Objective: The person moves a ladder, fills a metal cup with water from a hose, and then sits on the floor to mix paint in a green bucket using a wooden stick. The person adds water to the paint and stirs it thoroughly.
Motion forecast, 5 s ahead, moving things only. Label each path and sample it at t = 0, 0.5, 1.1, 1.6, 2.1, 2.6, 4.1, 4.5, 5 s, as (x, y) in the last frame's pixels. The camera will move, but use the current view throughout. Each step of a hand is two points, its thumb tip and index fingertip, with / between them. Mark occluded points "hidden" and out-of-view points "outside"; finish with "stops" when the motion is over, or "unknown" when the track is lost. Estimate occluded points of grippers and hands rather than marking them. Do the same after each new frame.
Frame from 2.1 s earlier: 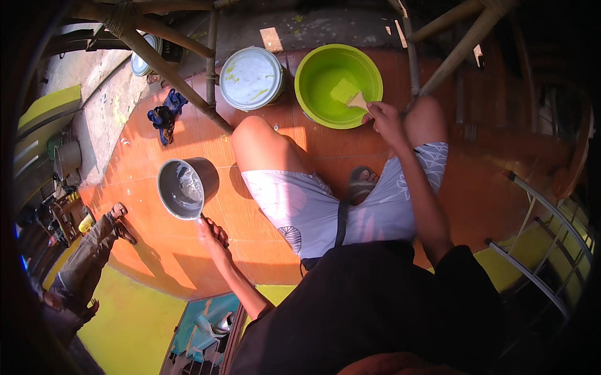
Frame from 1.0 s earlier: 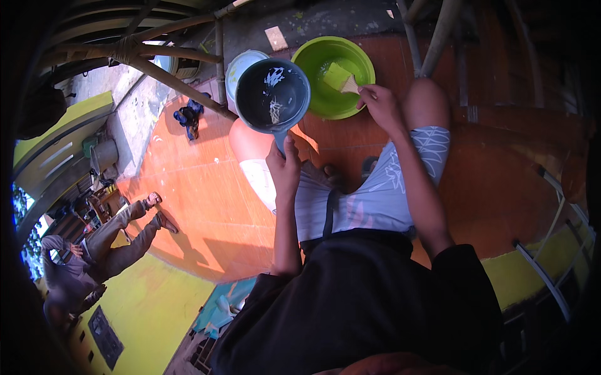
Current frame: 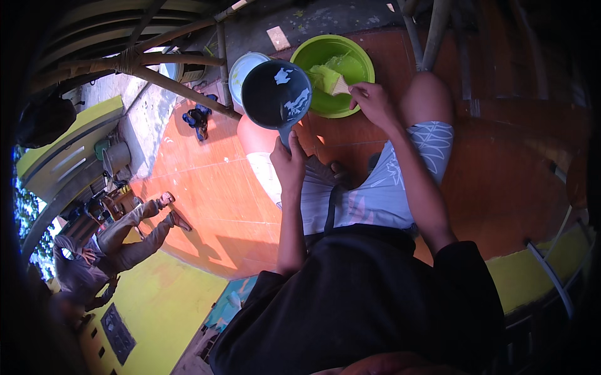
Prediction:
gray water dipper with handle: (276, 96) (260, 100) (203, 139) (230, 165) (242, 158) (234, 147) (227, 145) stops
wooden-handled paintbrush: (337, 84) (344, 79) (346, 70) (336, 66) (333, 64) (349, 67) (343, 74) (336, 53) (329, 75)
left hand: (293, 132)/(295, 140) (275, 136)/(285, 144) (221, 178)/(235, 182) (244, 185)/(257, 183) (254, 172)/(265, 170) (247, 157)/(256, 155) (345, 112)/(345, 104) (340, 105)/(342, 97) (339, 105)/(341, 98)
right hand: (351, 90)/(349, 92) (352, 91)/(351, 94) (350, 77)/(361, 84) (340, 65)/(347, 63) (338, 66)/(345, 66) (350, 68)/(360, 67) (350, 81)/(355, 79) (335, 63)/(333, 54) (338, 80)/(336, 78)

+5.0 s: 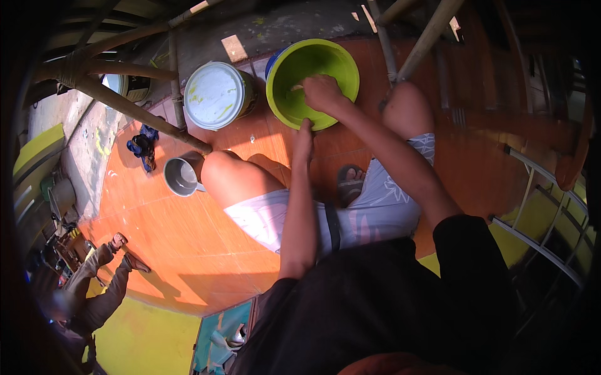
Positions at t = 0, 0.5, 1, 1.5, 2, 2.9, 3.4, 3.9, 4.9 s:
wooden-handled paintbrush: (297, 87) (287, 93) (298, 82) (310, 71) hidden hidden hidden hidden (282, 80)
lime green plastic basin: (313, 84) (306, 82) (307, 82) (299, 87) (302, 92) (307, 83) (316, 83) (313, 79) (301, 75)
left hand: (309, 120)/(308, 112) (305, 118)/(304, 110) (306, 119)/(303, 110) (283, 119)/(266, 111) (263, 97)/(252, 95) (272, 73)/(263, 64) (274, 80)/(271, 72) (258, 81)/(265, 71) (260, 94)/(257, 76)
right hand: (307, 93)/(304, 90) (296, 94)/(296, 94) (308, 71)/(310, 73) (318, 84)/(319, 82) (284, 89)/(283, 91) (289, 90)/(288, 88) (301, 76)/(305, 75) (290, 75)/(293, 74) (285, 83)/(287, 82)

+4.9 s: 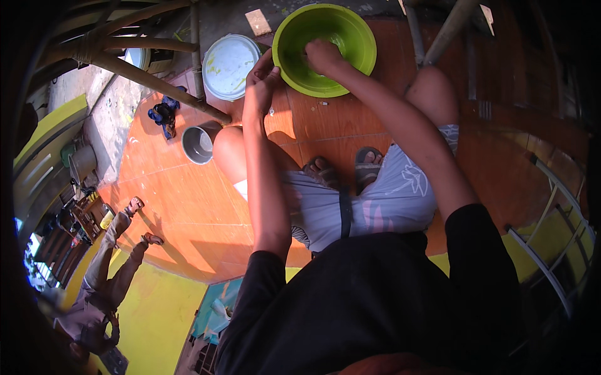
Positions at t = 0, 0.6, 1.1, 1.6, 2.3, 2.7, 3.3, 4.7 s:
wooden-handled paintbrush: (305, 55) (324, 34) (318, 67) (322, 67) (330, 67) (340, 61) (336, 65) (338, 71)
lime green plastic basin: (324, 51) (325, 50) (315, 50) (330, 74) stops
left hand: (279, 67)/(277, 50) (282, 63)/(279, 44) (279, 71)/(275, 58) (286, 90)/(290, 81) (235, 108)/(239, 116) (230, 117)/(251, 139) (232, 125)/(254, 142) (245, 126)/(253, 132)
right hand: (308, 59)/(311, 57) (334, 35)/(336, 36) (321, 59)/(325, 56) (329, 58)/(330, 59) (337, 68)/(338, 67) (345, 68)/(347, 67) (341, 70)/(343, 69) (346, 67)/(348, 66)

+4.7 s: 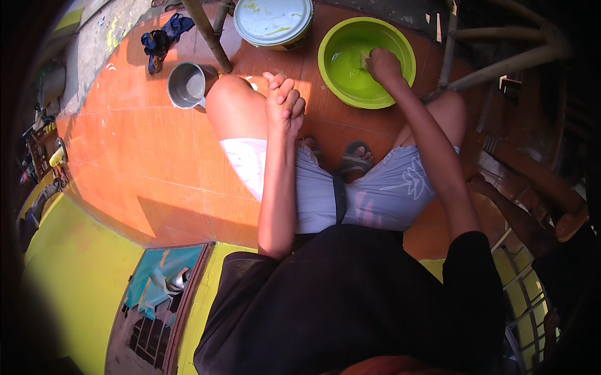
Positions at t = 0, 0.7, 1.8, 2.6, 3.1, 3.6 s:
wooden-handled paintbrush: (364, 62) (374, 64) (349, 62) (363, 54) (380, 42) (382, 37)
left hand: (263, 76)/(274, 85) (263, 73)/(279, 94) (307, 80)/(321, 86) (328, 85)/(333, 88) (329, 57)/(333, 64) (344, 47)/(342, 50)
right hand: (374, 61)/(375, 61) (376, 65)/(377, 64) (356, 61)/(361, 61) (366, 63)/(365, 63) (378, 51)/(377, 51) (373, 44)/(374, 42)

